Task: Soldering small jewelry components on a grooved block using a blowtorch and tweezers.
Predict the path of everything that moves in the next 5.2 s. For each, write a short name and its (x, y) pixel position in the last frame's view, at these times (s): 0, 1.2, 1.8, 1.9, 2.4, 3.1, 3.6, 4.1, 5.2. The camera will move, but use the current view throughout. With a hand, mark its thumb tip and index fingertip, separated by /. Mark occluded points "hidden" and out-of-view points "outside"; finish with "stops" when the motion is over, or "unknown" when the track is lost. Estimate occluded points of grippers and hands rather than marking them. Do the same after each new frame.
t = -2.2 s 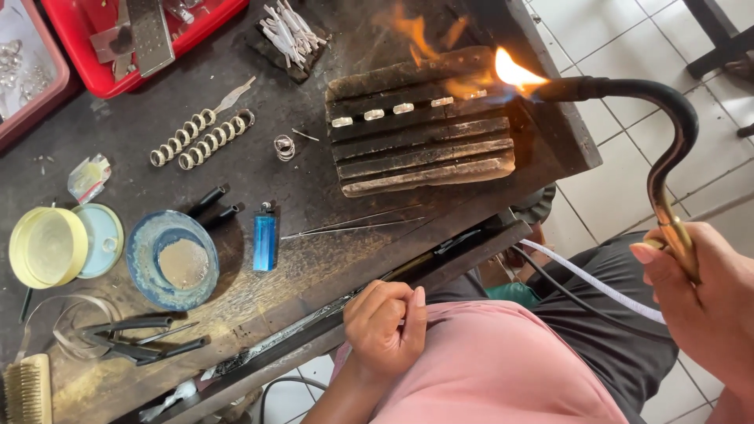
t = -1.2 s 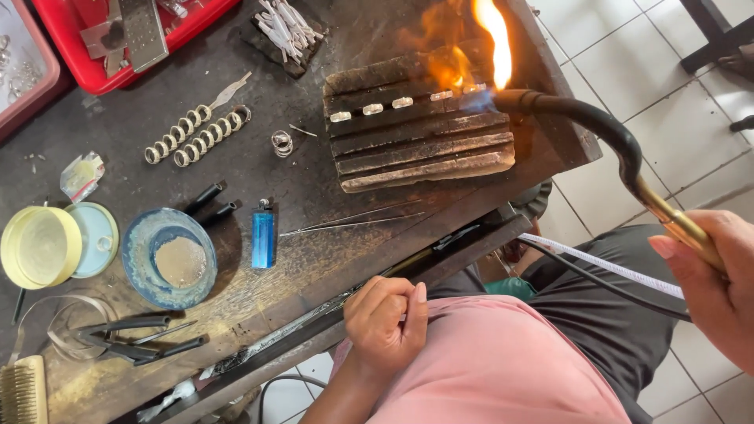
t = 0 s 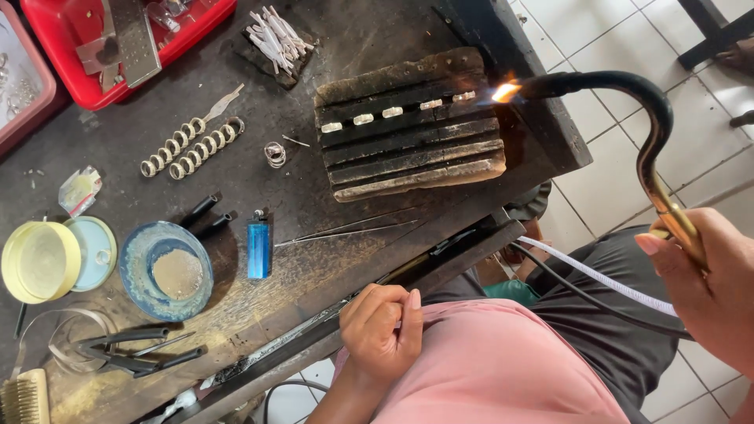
blowtorch with curved black neck and brass handle: (654, 144) (619, 151) (678, 145) (672, 147) (658, 151) (656, 137) (678, 161) hidden (682, 161)
left hand: (412, 291)/(397, 329) (407, 293)/(394, 329) (410, 292)/(397, 328) (411, 292)/(398, 328) (412, 291)/(398, 328) (389, 260)/(377, 295) (283, 155)/(290, 194) (269, 158)/(282, 182) (258, 163)/(289, 177)
right hand: (647, 238)/(660, 246) (656, 231)/(679, 235) (667, 242)/(680, 254) (665, 243)/(678, 255) (664, 241)/(683, 244) (660, 232)/(682, 240) (670, 259)/(684, 258) unknown

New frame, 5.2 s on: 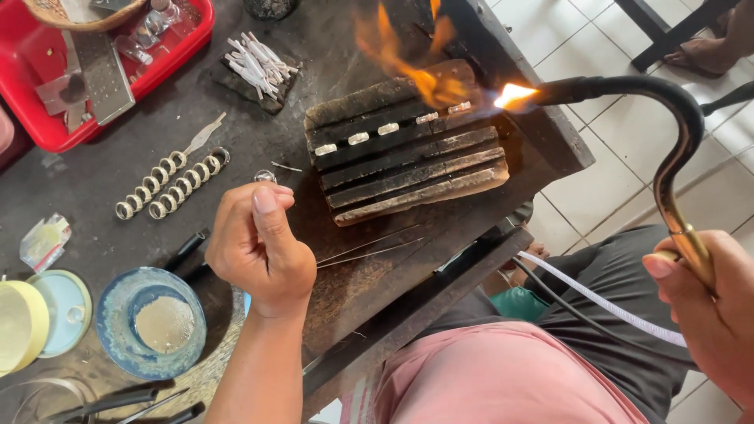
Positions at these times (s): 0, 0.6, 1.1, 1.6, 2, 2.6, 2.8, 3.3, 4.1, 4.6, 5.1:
blowtorch with curved black neck and brass handle: (680, 155) (660, 160) (592, 182) (622, 149) (686, 154) (631, 179) (609, 167) (665, 152) (660, 156) (671, 159) (653, 160)
right hand: (658, 262)/(660, 267) (656, 261)/(664, 265) (681, 258)/(690, 251) (667, 232)/(687, 236) (675, 264)/(680, 253) (649, 268)/(657, 266) (635, 253)/(649, 251) (649, 253)/(653, 260) (643, 255)/(641, 265) stops

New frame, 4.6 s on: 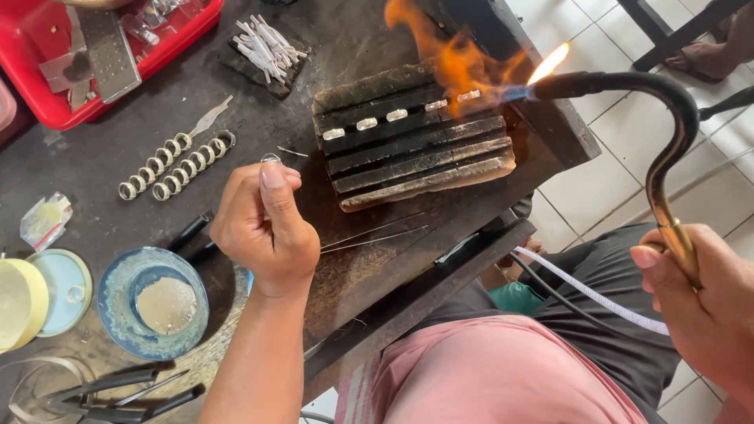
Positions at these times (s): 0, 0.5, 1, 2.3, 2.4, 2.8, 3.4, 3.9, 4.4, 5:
blowtorch with curved black neck and brass handle: (674, 151) (656, 152) hidden (567, 90) (569, 90) (553, 91) (591, 130) (627, 153) (656, 145) (634, 133)
charred grooved soldering block: (412, 132) (412, 132) (412, 132) (416, 129) (415, 128) (396, 131) (384, 141) stops
left hand: (266, 172)/(297, 188) (266, 172)/(297, 188) (244, 178)/(285, 190) (346, 219)/(327, 278) (342, 220)/(334, 279) (314, 221)/(327, 277) (277, 202)/(309, 200) (272, 219)/(302, 241) (281, 213)/(309, 228) (282, 213)/(308, 235)

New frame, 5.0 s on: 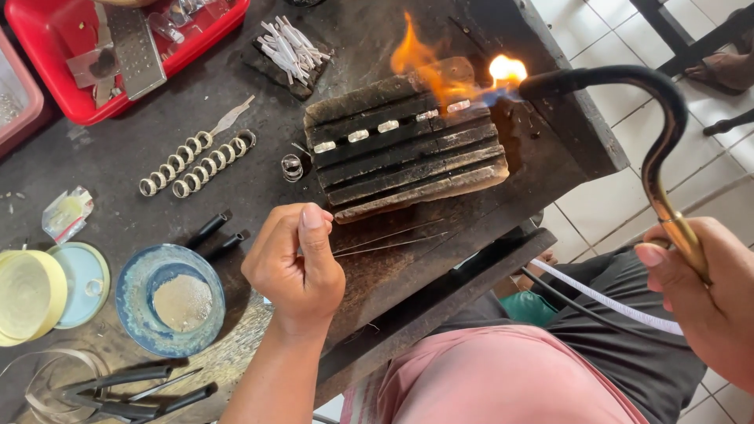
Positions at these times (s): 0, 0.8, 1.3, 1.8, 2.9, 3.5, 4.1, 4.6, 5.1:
blowtorch with curved black neck and brass handle: (663, 144) (602, 172) (645, 146) (667, 163) (613, 152) (661, 148) (666, 139) (699, 136) (709, 158)
left hand: (306, 213)/(329, 236) (305, 212)/(329, 228) (304, 212)/(328, 231) (305, 211)/(330, 235) (312, 227)/(336, 251) (313, 226)/(338, 243) (315, 218)/(339, 229) (315, 217)/(336, 223) (321, 214)/(341, 224)
right hand: (651, 251)/(647, 252) (669, 255)/(681, 231) (675, 231)/(689, 216) (672, 263)/(679, 253) (649, 246)/(662, 241) (663, 250)/(668, 250) (665, 237)/(662, 232) (685, 233)/(681, 219) (694, 233)/(690, 222)

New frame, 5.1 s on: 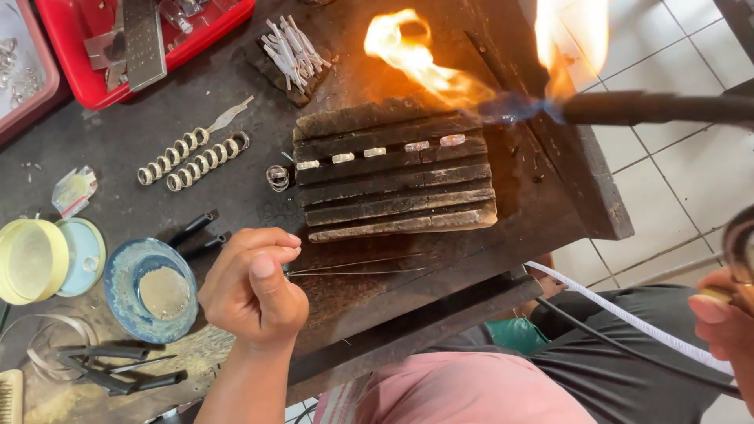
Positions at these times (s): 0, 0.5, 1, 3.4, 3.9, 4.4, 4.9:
blowtorch with curved black neck and brass handle: (736, 224) (729, 212) (737, 213) outside (683, 196) (678, 182) (646, 182)
left hand: (260, 256)/(294, 258) (259, 262)/(290, 266) (255, 271)/(281, 292) (248, 268)/(275, 284) (251, 285)/(286, 281) (286, 340)/(315, 337) (299, 335)/(324, 328)
right hand: (699, 304)/(700, 289) (702, 302)/(709, 295) (712, 313)/(730, 303) (752, 326)/outside (641, 300)/(639, 307) (644, 287)/(642, 291) (640, 284)/(636, 287)

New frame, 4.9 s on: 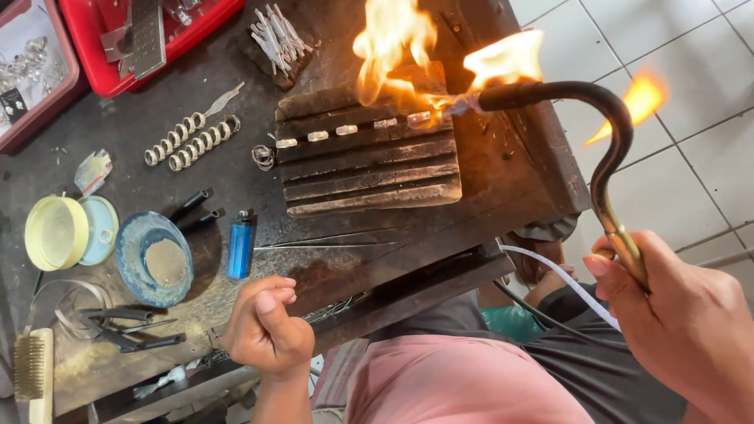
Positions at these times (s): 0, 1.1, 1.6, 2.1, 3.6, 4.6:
blowtorch with curved black neck and brass handle: (611, 159) (601, 183) (621, 192) (595, 198) (570, 196) (554, 192)
left hand: (260, 296)/(291, 295) (231, 307)/(265, 313) (241, 301)/(261, 308) (237, 300)/(255, 312) (318, 293)/(295, 306) (319, 291)/(295, 305)
right hand: (602, 261)/(602, 265) (590, 287)/(599, 297) (584, 297)/(597, 294) (549, 300)/(556, 307) (540, 296)/(547, 302) (543, 288)/(563, 287)

